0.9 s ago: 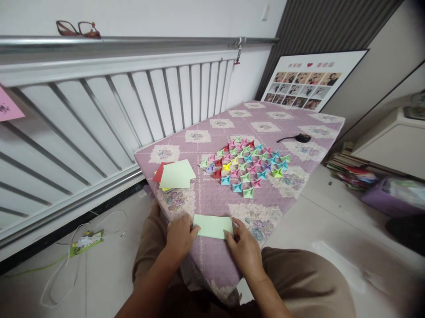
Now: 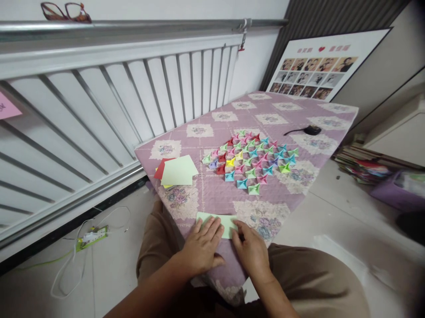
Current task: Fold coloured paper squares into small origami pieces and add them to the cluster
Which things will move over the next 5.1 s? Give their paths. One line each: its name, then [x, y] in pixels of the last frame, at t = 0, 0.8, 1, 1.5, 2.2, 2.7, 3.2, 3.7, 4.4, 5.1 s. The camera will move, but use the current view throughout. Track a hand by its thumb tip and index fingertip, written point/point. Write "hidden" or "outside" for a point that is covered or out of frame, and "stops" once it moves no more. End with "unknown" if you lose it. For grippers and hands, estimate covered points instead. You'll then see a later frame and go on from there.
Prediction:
right hand: [235, 230]/[233, 222] [234, 230]/[231, 228] [235, 230]/[231, 227] [234, 230]/[231, 228] [235, 230]/[231, 229] [235, 231]/[233, 232] [239, 230]/[235, 228] [230, 244]/[224, 235] [215, 254]/[215, 236] [241, 246]/[239, 239]

